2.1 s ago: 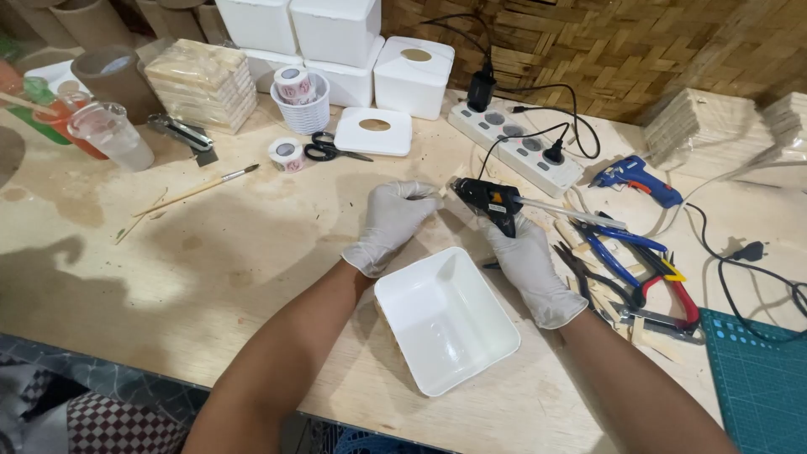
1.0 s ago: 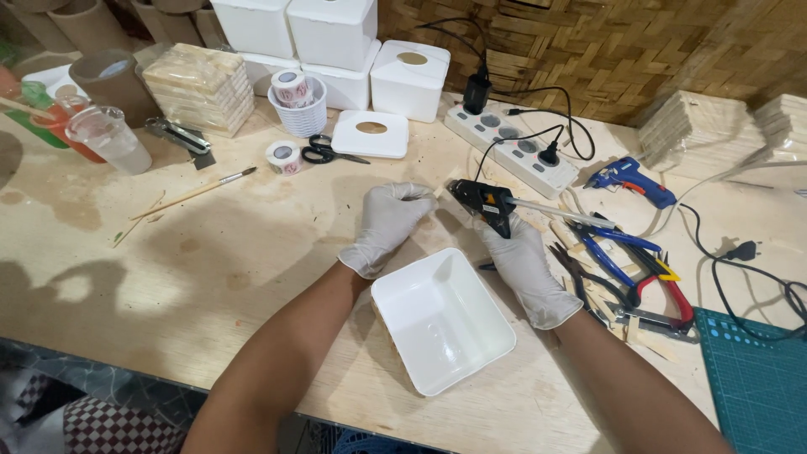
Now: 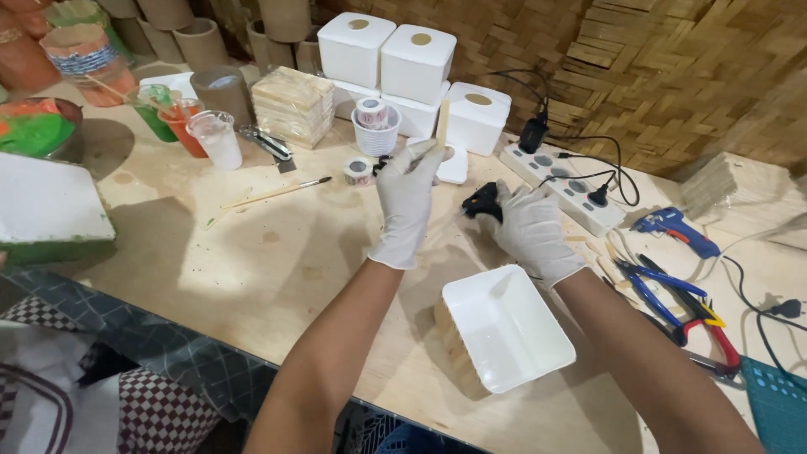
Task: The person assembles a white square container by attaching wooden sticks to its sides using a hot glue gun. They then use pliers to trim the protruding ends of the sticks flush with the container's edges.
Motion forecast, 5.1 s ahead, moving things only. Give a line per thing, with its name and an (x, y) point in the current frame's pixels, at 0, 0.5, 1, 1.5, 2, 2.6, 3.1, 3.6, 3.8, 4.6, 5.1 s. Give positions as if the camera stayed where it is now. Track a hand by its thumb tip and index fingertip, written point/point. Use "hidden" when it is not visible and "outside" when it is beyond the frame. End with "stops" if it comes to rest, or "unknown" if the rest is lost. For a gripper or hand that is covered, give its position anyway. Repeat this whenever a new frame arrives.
white square container with wooden stick cladding: (504, 329) (504, 329) (504, 329) (559, 356) (584, 401) (599, 414) (606, 421) (624, 435) (619, 432) (595, 426) (601, 427)
flat wooden craft stick: (443, 124) (603, 233) (794, 395) (682, 412) (589, 425) (599, 436) (600, 440) (614, 449) (610, 449) (600, 448) outside
left hand: (448, 148)/(437, 140) (574, 262)/(553, 252) (611, 373)/(596, 344) (586, 393)/(557, 411) (587, 436)/(594, 397) (595, 443)/(608, 397) outside/(617, 398) outside/(630, 410) outside/(626, 411) outside/(607, 419) outside/(618, 436)
right hand: (483, 222)/(502, 184) (562, 269)/(561, 259) (747, 402)/(743, 394) (664, 439)/(680, 428) (616, 444)/(643, 441) (631, 442)/(654, 443) (637, 450)/(653, 445) (647, 449)/(653, 449) (649, 450)/(649, 447) outside/(647, 406) outside/(625, 412)

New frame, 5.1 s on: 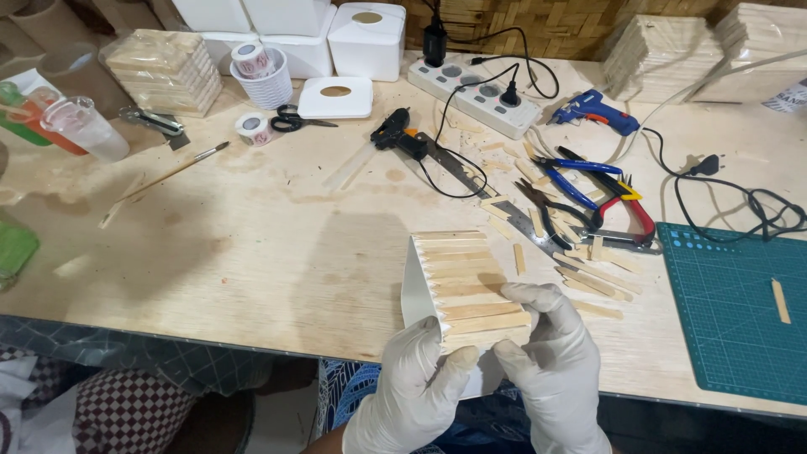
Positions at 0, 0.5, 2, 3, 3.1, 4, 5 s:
white square container with wooden stick cladding: (463, 309) (464, 308) (370, 229) (409, 224) (399, 217) (382, 201) (393, 204)
left hand: (469, 351)/(483, 314) (468, 351)/(488, 319) (406, 238)/(402, 257) (446, 227)/(447, 225) (434, 218)/(431, 215) (439, 222)/(429, 230) (447, 182)/(427, 214)
right hand: (495, 340)/(509, 292) (499, 343)/(508, 292) (558, 295)/(541, 271) (437, 278)/(445, 279) (426, 319)/(431, 316) (574, 249)/(602, 263) (587, 264)/(598, 281)

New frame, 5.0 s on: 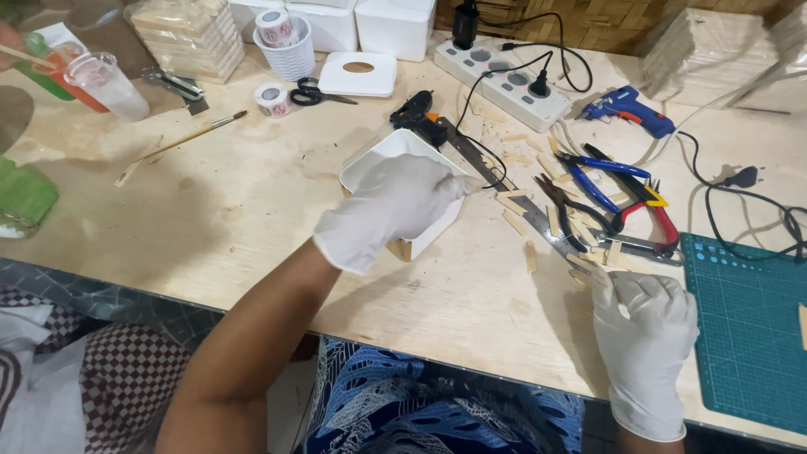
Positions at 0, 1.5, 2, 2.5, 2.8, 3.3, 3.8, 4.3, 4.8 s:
white square container with wooden stick cladding: (407, 192) (413, 186) (408, 196) (405, 190) (399, 190) (391, 225) stops
long flat wooden craft stick: hidden hidden hidden (615, 271) (624, 274) (588, 212) (566, 172) (574, 162) (596, 150)
left hand: (465, 175)/(442, 205) (373, 207)/(404, 230) (344, 221)/(349, 192) (390, 135)/(403, 111) (390, 123)/(409, 123) (374, 114)/(400, 135) (355, 109)/(369, 111) (367, 118)/(376, 123) (368, 119)/(377, 128)
right hand: (603, 272)/(612, 291) (585, 290)/(593, 273) (593, 283)/(588, 274) (626, 272)/(625, 283) (683, 308)/(655, 295) (642, 194)/(636, 191) (574, 189)/(578, 175) (575, 174)/(578, 161) (601, 126)/(613, 112)

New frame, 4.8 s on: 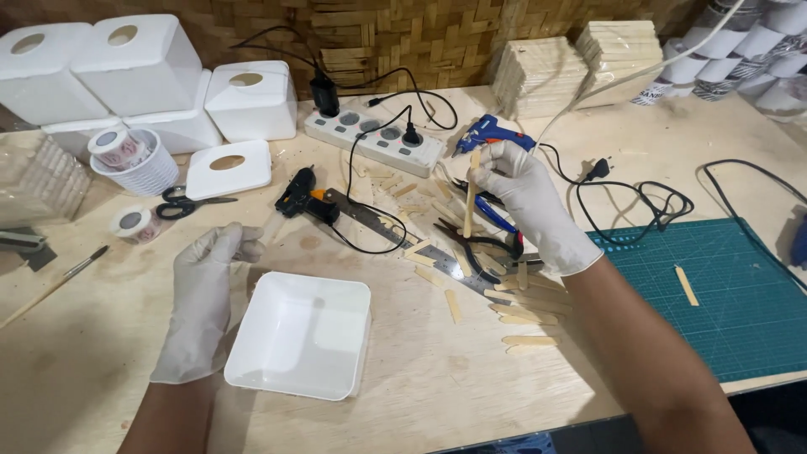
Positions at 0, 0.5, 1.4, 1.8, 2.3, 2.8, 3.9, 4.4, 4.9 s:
white square container with wooden stick cladding: (300, 335) (300, 335) (300, 335) (298, 328) (344, 324) (352, 348) (331, 374) (329, 383) (329, 386)
long flat wooden craft stick: (472, 193) (536, 147) (677, 323) (618, 321) (484, 390) (408, 366) (364, 392) stops
left hand: (241, 230)/(254, 234) (239, 229)/(258, 234) (345, 421)/(315, 343) (359, 363)/(331, 389) (345, 377)/(338, 405) (325, 424)/(341, 389) (337, 427)/(347, 354) (321, 426)/(351, 372) (325, 428)/(354, 380)
right hand: (468, 171)/(474, 156) (567, 117)/(573, 98) (748, 342)/(754, 348) (665, 362)/(661, 345) (529, 393)/(525, 390) (451, 363)/(446, 356) (415, 366)/(419, 369) (414, 367)/(418, 366) (416, 369)/(419, 360)

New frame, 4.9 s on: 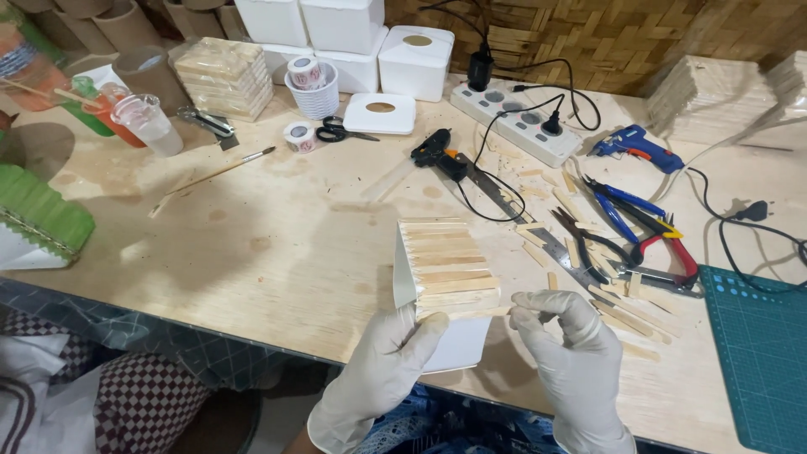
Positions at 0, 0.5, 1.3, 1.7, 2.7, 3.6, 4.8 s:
white square container with wooden stick cladding: (445, 293) (353, 281) (297, 299) (371, 282) (417, 283) (421, 265) (444, 267)
long flat wooden craft stick: (470, 313) (388, 278) (315, 309) (398, 288) (441, 283) (459, 262) (482, 273)
blue-handled cutting pliers: (619, 202) (619, 202) (619, 202) (619, 202) (616, 193) (513, 291) (521, 293)
left hand: (443, 316)/(470, 293) (346, 309)/(332, 266) (313, 331)/(288, 300) (359, 317)/(341, 288) (392, 307)/(397, 313) (421, 298)/(423, 302) (434, 299)/(444, 302)
right hand: (517, 313)/(524, 305) (584, 291)/(581, 270) (627, 220)/(634, 248) (579, 254)/(614, 233) (602, 212)/(640, 190) (522, 305)/(507, 294) (524, 312)/(516, 286)

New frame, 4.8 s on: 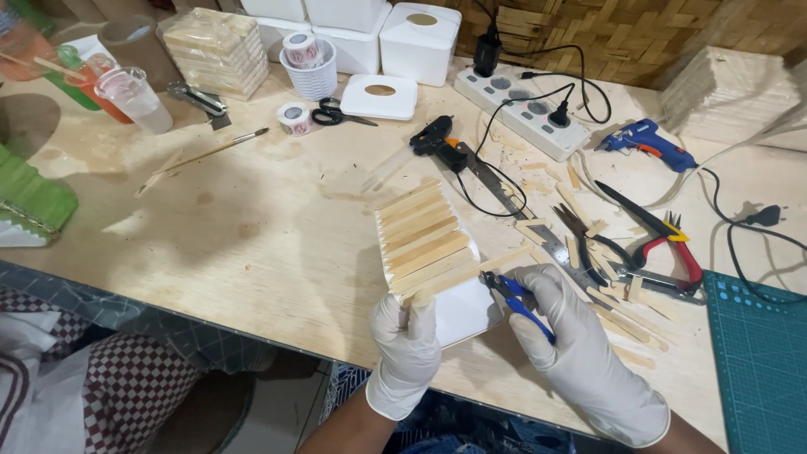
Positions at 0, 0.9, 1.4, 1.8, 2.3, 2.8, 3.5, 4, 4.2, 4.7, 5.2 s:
white square container with wooden stick cladding: (435, 262) (442, 257) (443, 256) (441, 260) (437, 259) (441, 259) (442, 262) (443, 260) (443, 259) (443, 255) (414, 217)
long flat wooden craft stick: (474, 270) (478, 261) (476, 263) (475, 267) (478, 268) (482, 267) (482, 270) (484, 274) (485, 275) (488, 264) (539, 247)
blue-handled cutting pliers: (513, 295) (518, 292) (518, 290) (519, 291) (516, 288) (516, 289) (517, 292) (517, 293) (518, 294) (517, 286) (558, 272)
left hand: (423, 295)/(433, 298) (433, 281)/(447, 265) (429, 283)/(442, 284) (428, 290)/(437, 272) (432, 292)/(434, 272) (439, 295)/(448, 281) (439, 294)/(438, 260) (437, 295)/(438, 274) (439, 297)/(438, 266) (473, 275)/(459, 264) (464, 268)/(447, 244)
right hand: (515, 314)/(509, 285) (517, 307)/(507, 290) (514, 302)/(511, 287) (522, 310)/(509, 288) (518, 303)/(508, 294) (516, 303)/(513, 290) (515, 304)/(509, 298) (513, 302)/(514, 302) (513, 303)/(512, 302) (515, 294)/(513, 287) (559, 277)/(533, 273)

